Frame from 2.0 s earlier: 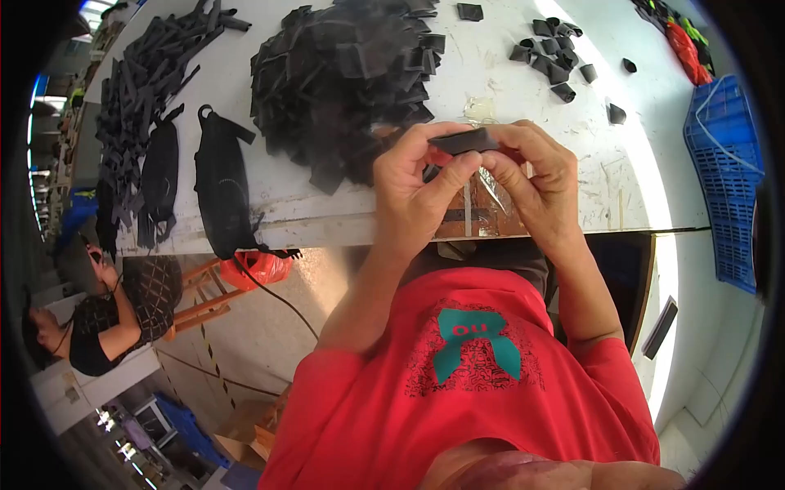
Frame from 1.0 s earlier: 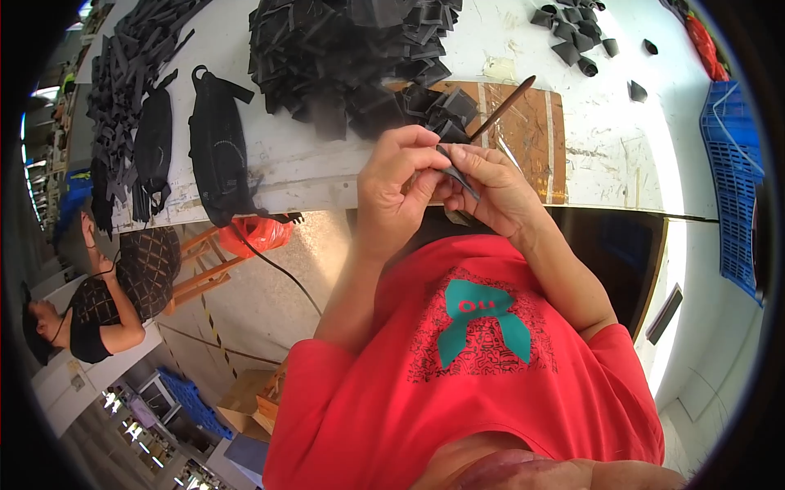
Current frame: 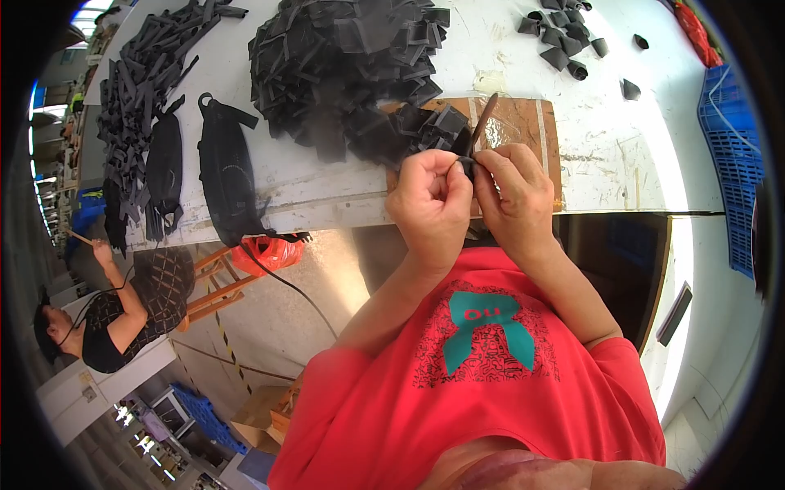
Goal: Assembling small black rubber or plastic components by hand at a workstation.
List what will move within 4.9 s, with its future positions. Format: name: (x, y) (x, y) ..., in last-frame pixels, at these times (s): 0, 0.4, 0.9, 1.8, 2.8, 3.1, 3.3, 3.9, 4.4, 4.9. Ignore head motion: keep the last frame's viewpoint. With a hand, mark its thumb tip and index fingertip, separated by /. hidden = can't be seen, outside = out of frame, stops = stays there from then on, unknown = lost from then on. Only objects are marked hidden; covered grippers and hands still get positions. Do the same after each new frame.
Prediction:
small black fabric sleeve: (466, 167) (472, 162) (472, 124) (449, 107) (460, 115) (470, 109) (469, 110) (497, 104) (524, 118) (521, 131)
left hand: (458, 164)/(452, 156) (464, 158)/(457, 141) (456, 122)/(466, 94) (452, 94)/(442, 63) (475, 124)/(471, 108) (471, 118)/(468, 108) (467, 129)/(472, 123) (493, 130)/(481, 112) (503, 147)/(498, 140) (500, 154)/(494, 150)
right hand: (481, 166)/(483, 156) (506, 152)/(505, 170) (487, 88)/(481, 126) (485, 125)/(495, 106) (492, 131)/(498, 115) (487, 120)/(494, 114) (487, 117)/(496, 114) (517, 113)/(499, 139) (515, 157)/(522, 149) (536, 144)/(533, 143)

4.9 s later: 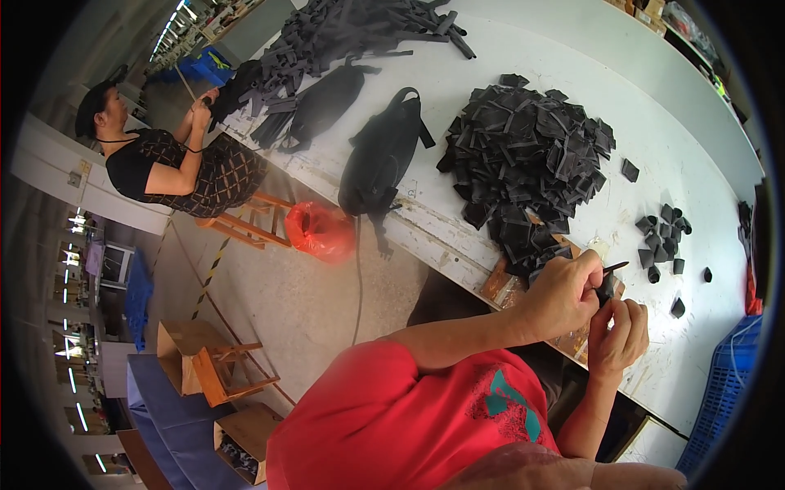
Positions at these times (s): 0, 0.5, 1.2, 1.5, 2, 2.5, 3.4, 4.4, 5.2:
small black fabric sleeve: (605, 289) (584, 329) (622, 220) stops
small black fabric sleeve: hidden hidden hidden hidden (553, 297) (552, 304) (568, 286) (570, 241) (648, 279)
left hand: (594, 293)/(595, 288) (576, 317)/(576, 310) (518, 247)/(517, 227) (512, 234)/(512, 228) (549, 274)/(549, 266) (567, 299)/(565, 301) (588, 268)/(605, 260) (580, 233)/(590, 228) (545, 256)/(544, 245)
right hand: (615, 300)/(618, 297) (596, 316)/(597, 309) (604, 305)/(598, 302) (580, 304)/(576, 305) (559, 300)/(570, 300) (561, 316)/(575, 303) (623, 269)/(602, 280) (602, 270)/(613, 267) (643, 276)/(623, 274)

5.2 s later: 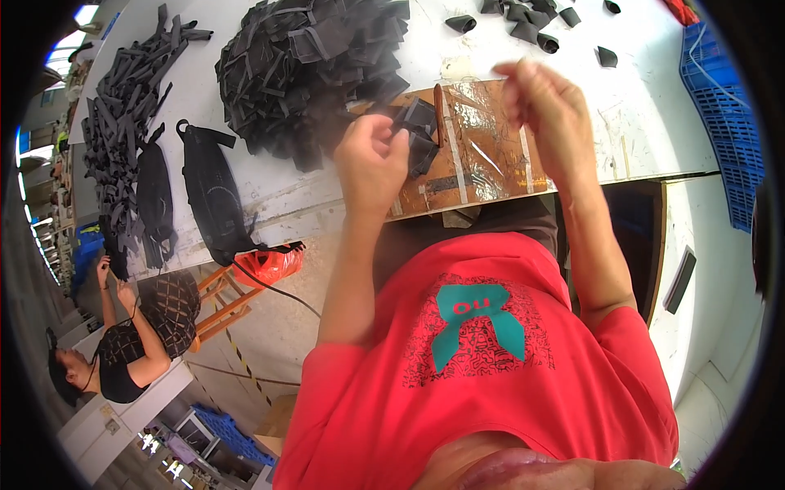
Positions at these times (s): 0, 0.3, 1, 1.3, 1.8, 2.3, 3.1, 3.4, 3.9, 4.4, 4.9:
small black fabric sleeve: (539, 59) (578, 52) stops
small black fabric sleeve: hidden hidden (462, 181) (451, 169) (450, 168) (425, 105) (403, 104) (413, 112) (437, 80) (456, 126) (463, 146)
left hand: (401, 135)/(390, 125) (405, 155)/(398, 149) (435, 176)/(441, 174) (450, 176)/(448, 175) (446, 182)/(440, 163) (392, 106)/(400, 80) (365, 107)/(372, 82) (377, 122)/(383, 101) (415, 123)/(410, 93) (451, 149)/(441, 148) (459, 169)/(451, 163)
right hand: (523, 65)/(497, 80) (456, 163)/(455, 174) (467, 161)/(452, 164) (455, 184)/(461, 167) (466, 163)/(470, 168) (430, 57)/(434, 96) (430, 128)/(448, 100) (440, 117)/(451, 108) (460, 98)/(466, 96) (472, 151)/(470, 171) (491, 152)/(490, 148)

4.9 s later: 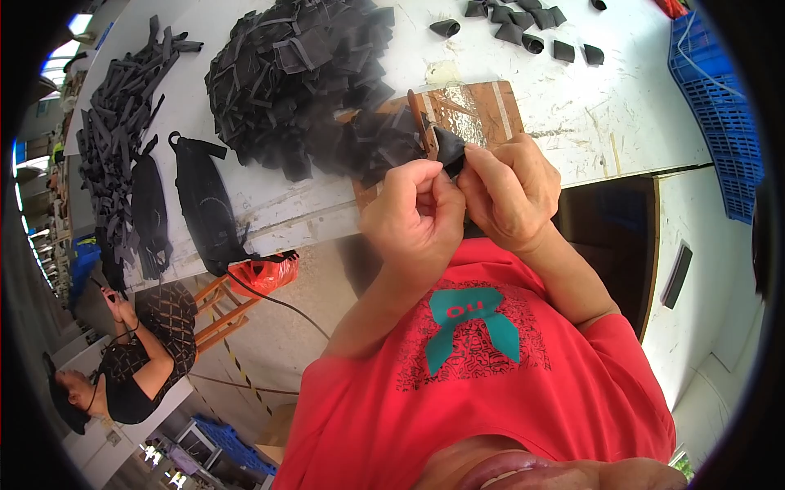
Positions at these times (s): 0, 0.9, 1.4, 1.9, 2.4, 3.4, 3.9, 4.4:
small black fabric sleeve: (449, 149) (477, 60) (488, 23) stops
small black fabric sleeve: hidden hidden (421, 169) (433, 160) (421, 124) (397, 107) hidden hidden
left hand: (445, 173)/(437, 167) (356, 171)/(351, 164) (407, 169)/(405, 166) (410, 153)/(411, 142) (401, 119)/(400, 94) (406, 116)/(401, 93) (392, 165)/(401, 151) (406, 171)/(403, 164)
right hand: (476, 155)/(475, 150) (440, 171)/(440, 167) (434, 168)/(432, 156) (450, 137)/(443, 156) (422, 89)/(424, 121) (426, 117)/(437, 107) (543, 28)/(501, 24) (449, 167)/(450, 169)

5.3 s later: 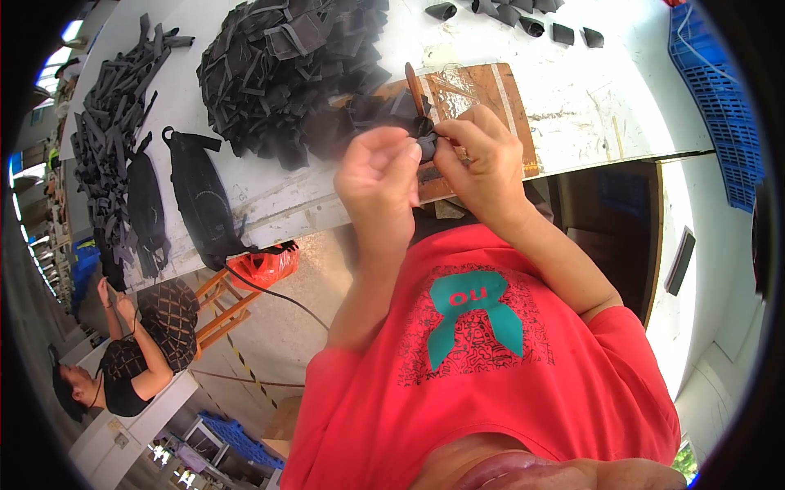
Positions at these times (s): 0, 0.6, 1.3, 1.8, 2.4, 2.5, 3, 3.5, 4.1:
small black fabric sleeve: (424, 142) (414, 148) (407, 95) (403, 95) (386, 94) (398, 97) (396, 80) (445, 98) (442, 126)
left hand: (412, 148)/(399, 130) (359, 143)/(379, 100) (415, 91)/(410, 65) (404, 81)/(403, 66) (326, 113)/(329, 90) (343, 113)/(347, 90) (392, 81)/(380, 73) (455, 146)/(427, 119) (440, 153)/(432, 152)
right hand: (440, 149)/(441, 136) (423, 95)/(431, 143) (412, 126)/(427, 64) (408, 135)/(423, 77) (428, 99)/(432, 85) (432, 101)/(439, 90) (417, 95)/(425, 81) (481, 105)/(470, 122) (455, 158)/(466, 143)

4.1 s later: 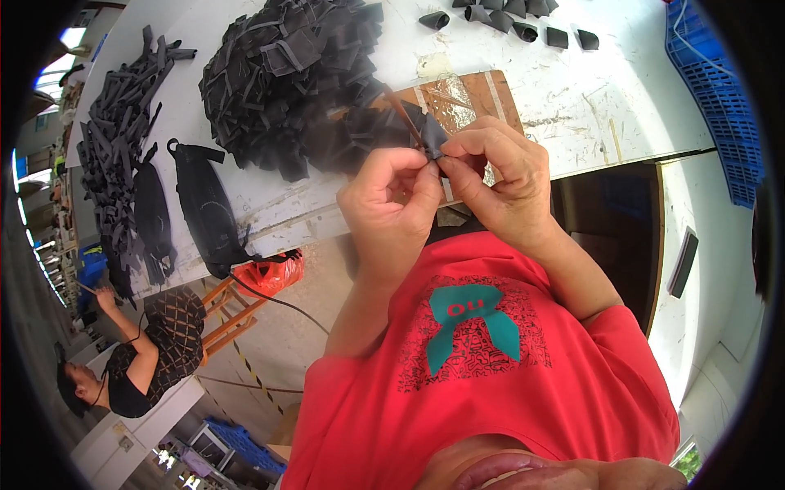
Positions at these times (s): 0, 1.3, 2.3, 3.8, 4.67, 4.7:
small black fabric sleeve: hidden hidden (443, 185) (378, 137) (365, 102) (365, 103)
left hand: (431, 163)/(422, 162) (406, 153)/(400, 156) (431, 183)/(428, 179) (340, 137)/(342, 104) (309, 115)/(323, 98) (310, 117)/(323, 101)
right hand: (445, 168)/(454, 153) (447, 172)/(447, 166) (440, 162)/(439, 164) (376, 64)/(386, 108) (390, 117)/(405, 94) (391, 114)/(405, 94)

